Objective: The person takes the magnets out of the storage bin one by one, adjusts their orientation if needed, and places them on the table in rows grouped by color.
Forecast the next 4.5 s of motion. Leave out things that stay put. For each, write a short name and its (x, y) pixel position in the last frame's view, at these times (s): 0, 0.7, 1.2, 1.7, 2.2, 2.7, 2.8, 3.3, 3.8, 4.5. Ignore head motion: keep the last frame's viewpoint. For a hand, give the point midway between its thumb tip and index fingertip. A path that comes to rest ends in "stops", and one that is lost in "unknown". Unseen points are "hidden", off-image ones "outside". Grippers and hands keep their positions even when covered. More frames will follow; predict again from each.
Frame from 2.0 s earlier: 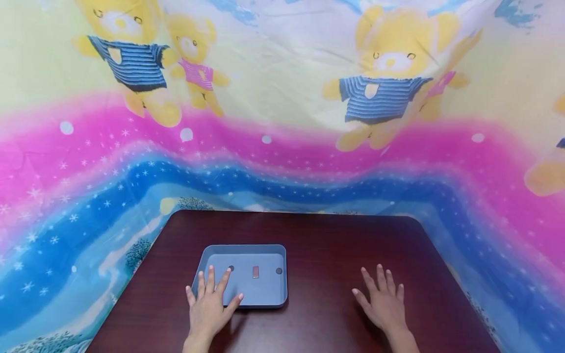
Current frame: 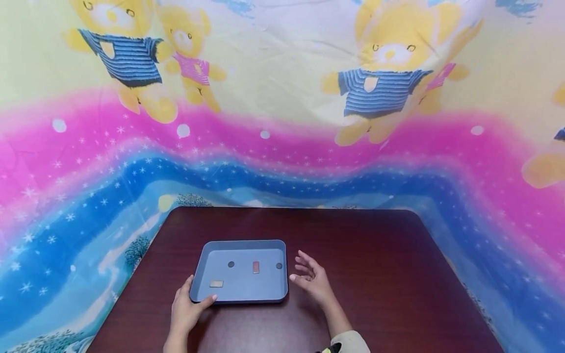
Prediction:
right hand: (298, 265) (275, 259) (265, 258) (260, 267) (254, 272) stops

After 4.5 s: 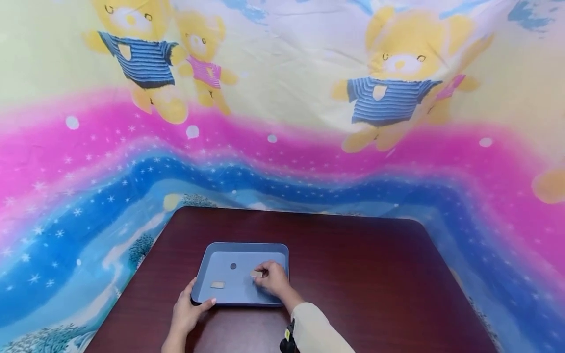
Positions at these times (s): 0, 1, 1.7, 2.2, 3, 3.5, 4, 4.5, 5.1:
pink rectangular magnet: (257, 275) (300, 259) (309, 263) stops
right hand: (258, 276) (301, 263) (311, 266) (310, 267) (310, 262) (292, 261) (265, 263) (243, 277) (225, 289)

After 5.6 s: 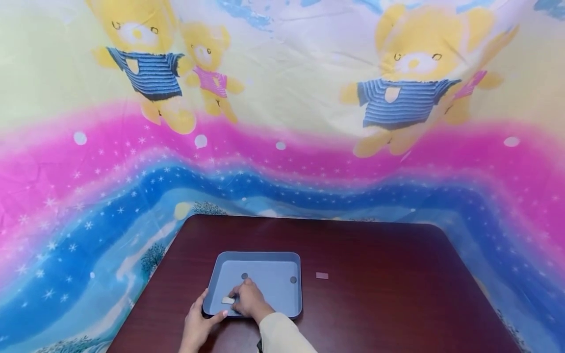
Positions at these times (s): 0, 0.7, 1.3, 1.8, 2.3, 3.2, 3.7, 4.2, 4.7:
beige rectangular magnet: (229, 300) (228, 302) (229, 304) (231, 303) (237, 300) (256, 291) (288, 285) (314, 282) (334, 283)
right hand: (232, 303) (230, 305) (232, 308) (237, 307) (239, 304) (258, 296) (290, 290) (315, 286) (335, 287)

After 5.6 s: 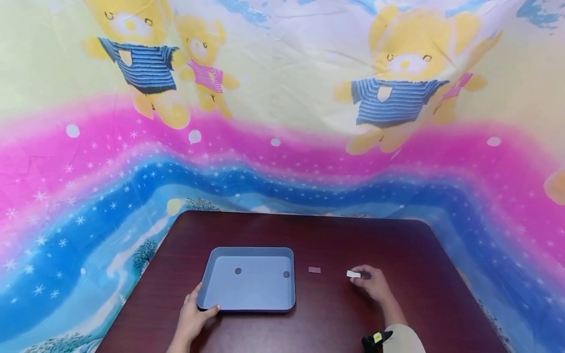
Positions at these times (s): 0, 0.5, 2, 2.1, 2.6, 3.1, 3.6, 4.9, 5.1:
right hand: (355, 277) (359, 277) (359, 272) (355, 273) (333, 268) (308, 268) (286, 270) (272, 276) (273, 277)

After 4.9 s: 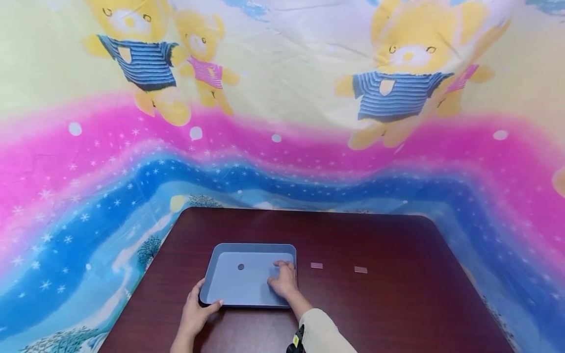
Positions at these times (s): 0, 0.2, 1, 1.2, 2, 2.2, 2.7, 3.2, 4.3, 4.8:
gray round magnet: hidden hidden (275, 275) (272, 277) (269, 278) (268, 276) (270, 277) (286, 282) (316, 298) (318, 301)
right hand: (274, 273) (275, 273) (273, 281) (271, 281) (271, 282) (269, 278) (271, 279) (286, 285) (319, 301) (320, 303)

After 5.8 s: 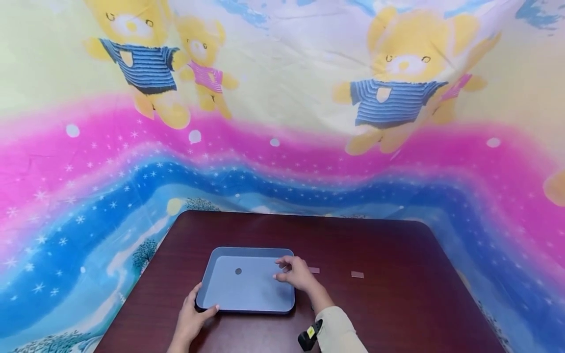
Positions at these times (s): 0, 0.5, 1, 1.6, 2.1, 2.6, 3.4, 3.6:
gray round magnet: (238, 271) (238, 271) (238, 271) (237, 274) (238, 280) (239, 284) (242, 282) (245, 284)
right hand: (276, 272) (260, 268) (247, 274) (240, 278) (239, 282) (242, 285) (243, 285) (248, 287)

